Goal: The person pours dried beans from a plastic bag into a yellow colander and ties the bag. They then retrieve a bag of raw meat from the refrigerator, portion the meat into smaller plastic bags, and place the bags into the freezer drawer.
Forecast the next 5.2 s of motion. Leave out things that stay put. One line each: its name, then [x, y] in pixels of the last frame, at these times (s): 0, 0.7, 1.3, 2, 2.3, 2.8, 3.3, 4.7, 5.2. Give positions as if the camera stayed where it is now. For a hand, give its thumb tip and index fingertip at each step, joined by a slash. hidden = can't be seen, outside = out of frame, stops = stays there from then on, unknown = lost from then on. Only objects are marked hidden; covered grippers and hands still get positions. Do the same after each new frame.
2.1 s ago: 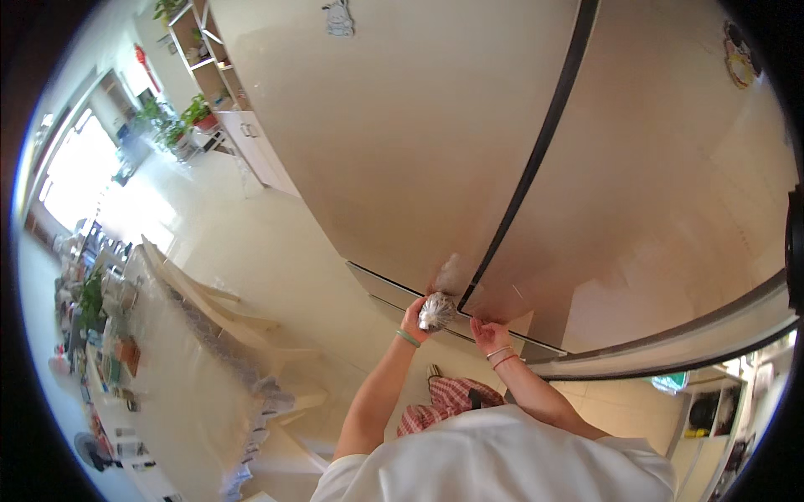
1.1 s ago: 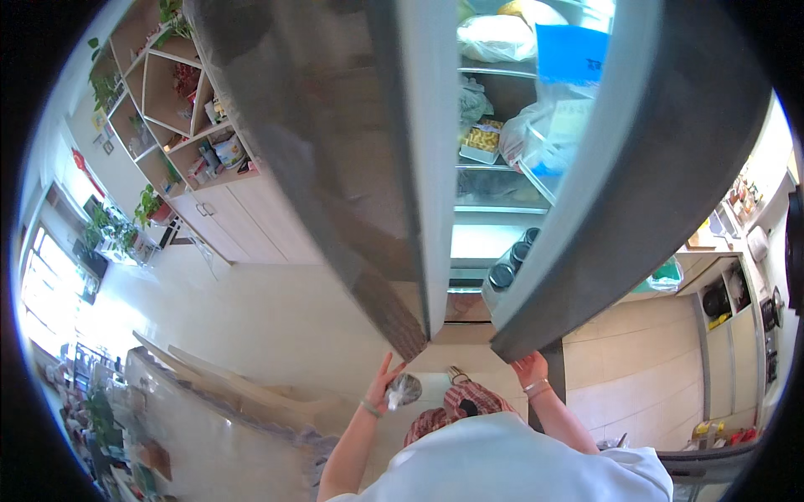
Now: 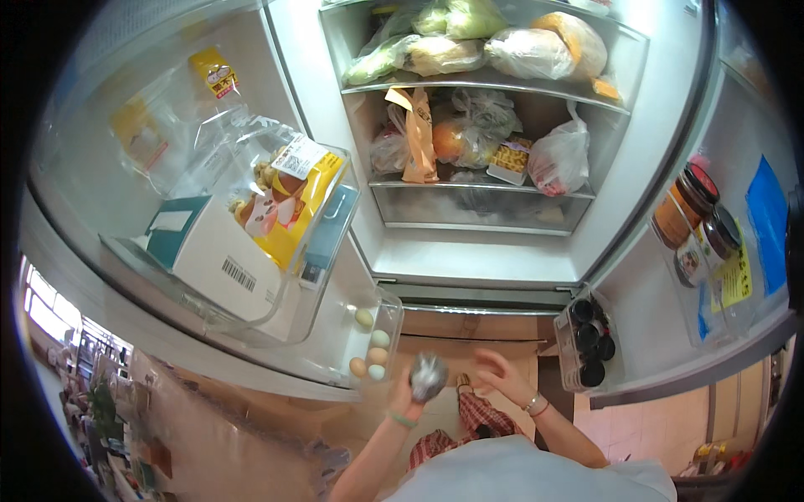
small tied bag of dried beans: [427, 376] [460, 100] [361, 73] outside outside stops
left hand: [409, 366]/[421, 360] [463, 107]/[433, 81] [357, 72]/[345, 67] [481, 84]/[468, 57] [467, 94]/[461, 77] [458, 100]/[453, 83] [405, 130]/[390, 109] [385, 153]/[376, 153] [378, 143]/[376, 137]
right hand: [483, 375]/[483, 354] [460, 122]/[476, 88] [379, 88]/[378, 54] outside outside outside [459, 79]/[454, 75] [413, 166]/[430, 139] [421, 184]/[432, 160]

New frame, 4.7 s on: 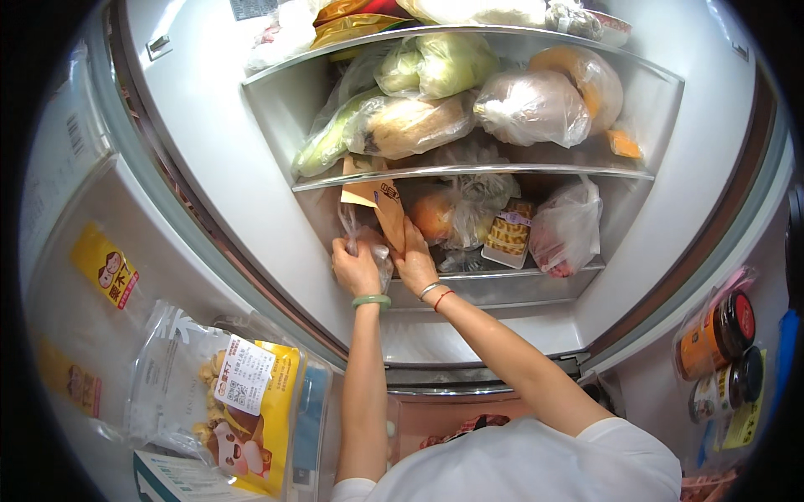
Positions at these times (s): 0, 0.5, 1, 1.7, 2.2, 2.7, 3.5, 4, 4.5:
refrigerator door with egg rack: [138, 351] [138, 351] [138, 351] [138, 351] [138, 351] [138, 351] [233, 389] [347, 342] [349, 279]
refrigerator door with jar racks: [722, 358] [722, 358] [722, 358] [722, 358] [722, 358] [722, 358] [709, 340] [699, 368] [581, 336]
large plastic bag of raw red meat: [565, 230] [565, 230] [565, 230] [573, 235] [524, 377] [518, 492] [613, 479] [584, 498] [522, 481]
brown paper pouch: [383, 207] [390, 213] [396, 220] [396, 220] [396, 220] [396, 220] [396, 220] [396, 220] hidden
left hand: [358, 242]/[347, 242] [348, 231]/[346, 223] [362, 221]/[352, 211] [430, 304]/[427, 289] [465, 410]/[475, 390] [360, 494]/[335, 485] [367, 485]/[355, 477] [431, 454]/[424, 456] [454, 380]/[454, 382]
right hand: [391, 252]/[409, 218] [402, 277]/[413, 246] [561, 220]/[575, 210] [611, 221]/[601, 216] [594, 337]/[571, 325] [550, 476]/[547, 457] [623, 458]/[627, 441] [595, 477]/[596, 469] [529, 454]/[528, 440]

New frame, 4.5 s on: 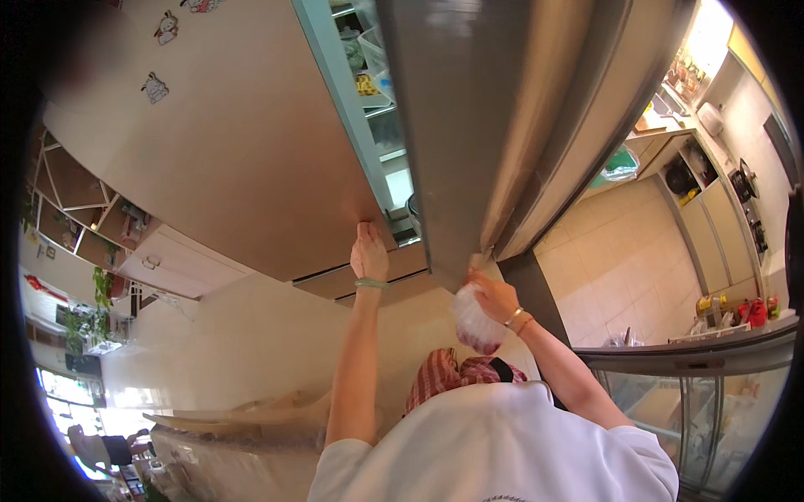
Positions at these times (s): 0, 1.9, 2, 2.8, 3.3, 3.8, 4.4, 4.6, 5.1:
large plastic bag of raw red meat: [477, 319] [657, 140] [656, 137] [623, 110] [621, 102] [628, 96] [625, 109] [622, 112] [630, 103]
small plastic bag of dark meat: hidden hidden hidden hidden hidden [612, 107] [612, 107] [606, 114] [622, 86]
left hand: [370, 225]/[372, 229] [648, 132]/[646, 126] [646, 130]/[643, 123] [612, 106]/[609, 103] [608, 97]/[602, 97] [614, 104]/[605, 105] [627, 105]/[613, 99] [625, 106]/[613, 101] [625, 109]/[616, 108]
right hand: [478, 292]/[471, 278] [654, 138]/[652, 130] [653, 135]/[650, 126] [622, 102]/[619, 98] [621, 91]/[619, 91] [638, 87]/[635, 80] [620, 116]/[614, 106] [608, 113]/[602, 109] [623, 79]/[618, 80]

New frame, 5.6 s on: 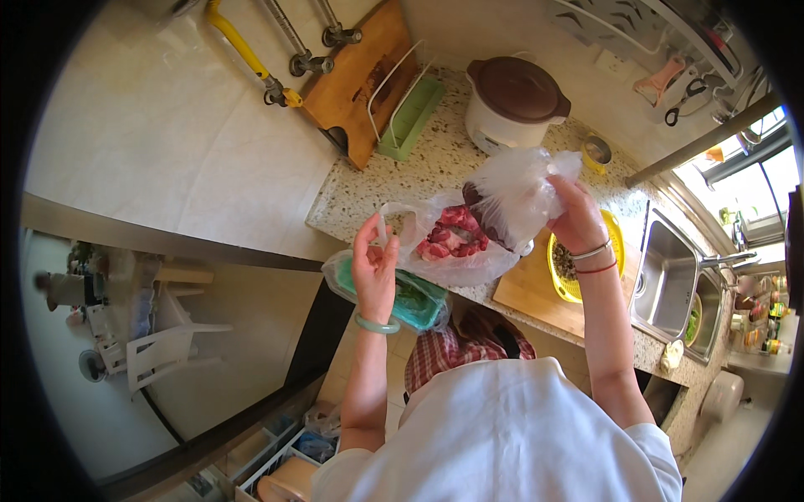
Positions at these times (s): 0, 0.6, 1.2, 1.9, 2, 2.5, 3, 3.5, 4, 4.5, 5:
small plastic bag of dark meat: [513, 195] [524, 159] [466, 168] [466, 168] [466, 168] [466, 168] [466, 168] [466, 168] [466, 168] [466, 168] hidden
left hand: [395, 239]/[377, 217] [384, 252]/[361, 224] [393, 253]/[364, 220] [411, 265]/[398, 245] [394, 250]/[387, 245] [370, 223]/[376, 220] [395, 250]/[389, 229] [375, 329]/[384, 321] [264, 380]/[275, 374] [194, 346]/[204, 341] [139, 307]/[149, 298]
right hand: [552, 175]/[536, 170] [548, 149]/[541, 135] [486, 161]/[491, 142] [494, 287]/[507, 225] [497, 284]/[504, 227] [520, 273]/[523, 209] [501, 286]/[501, 270] [426, 332]/[422, 326] [271, 354]/[273, 360] [198, 290]/[206, 305] [133, 247]/[139, 259]

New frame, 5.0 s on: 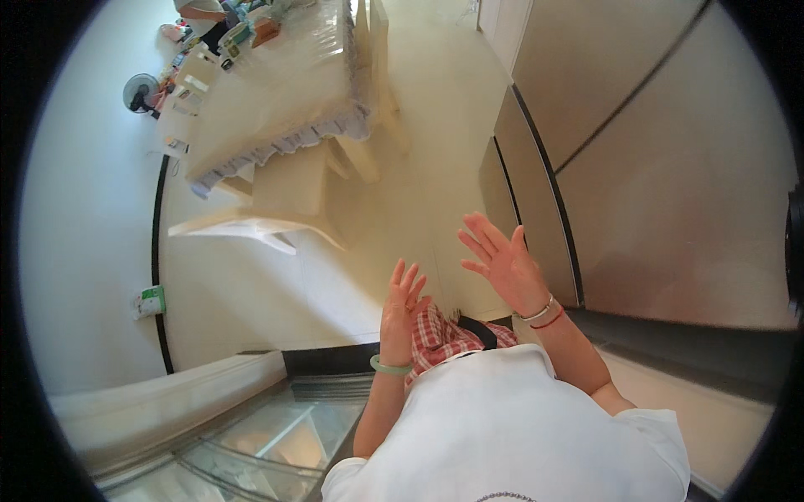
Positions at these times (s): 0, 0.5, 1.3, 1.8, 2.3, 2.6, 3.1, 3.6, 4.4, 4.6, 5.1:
roll of plastic bags: hidden hidden [649, 28] [649, 28] [656, 57] [661, 65] outside outside outside outside outside
left hand: [393, 285]/[403, 262] [401, 65]/[415, 67] outside [607, 2]/[612, 5] [659, 52]/[667, 50] [664, 61]/[671, 59] outside outside outside outside outside
right hand: [525, 227]/[475, 216] [485, 47]/[457, 49] [541, 1]/[540, 7] [589, 2]/[592, 10] [611, 11]/[616, 21] [608, 12]/[613, 23] outside/[609, 4] outside outside outside outside

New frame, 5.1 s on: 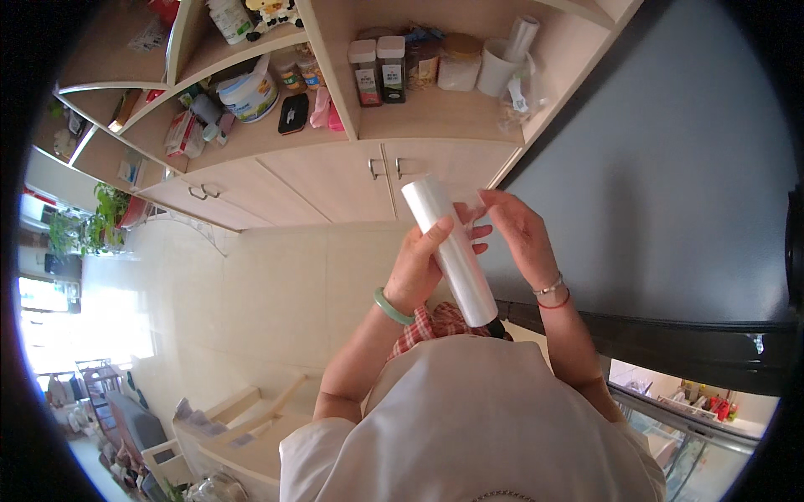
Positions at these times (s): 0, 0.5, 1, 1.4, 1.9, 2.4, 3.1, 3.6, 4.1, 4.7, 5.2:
roll of plastic bags: [450, 251] [428, 250] [395, 250] [317, 224] [462, 37] [489, 40] [508, 41] [508, 41] hidden hidden hidden
single clear plastic bag: [475, 211] [478, 234] [469, 231] [499, 244] [498, 242] [518, 259] [569, 356] [655, 413] [680, 401] [699, 372] [708, 387]
left hand: [448, 217]/[469, 206] [431, 221]/[437, 210] [358, 210]/[390, 204] [310, 201]/[308, 189] [488, 42]/[469, 23] [503, 38]/[485, 18] [565, 353]/[570, 343] [668, 383]/[657, 392] [686, 393]/[691, 389] [706, 360]/[705, 357] [716, 375]/[715, 371]
right hand: [487, 214]/[488, 192] [520, 174]/[513, 179] [529, 169]/[525, 171] [528, 183]/[523, 185] [526, 174]/[526, 178] [537, 208]/[540, 210] [584, 362]/[590, 348] [667, 419]/[658, 414] [688, 405]/[684, 406] [710, 363]/[706, 362] [715, 378]/[714, 375]

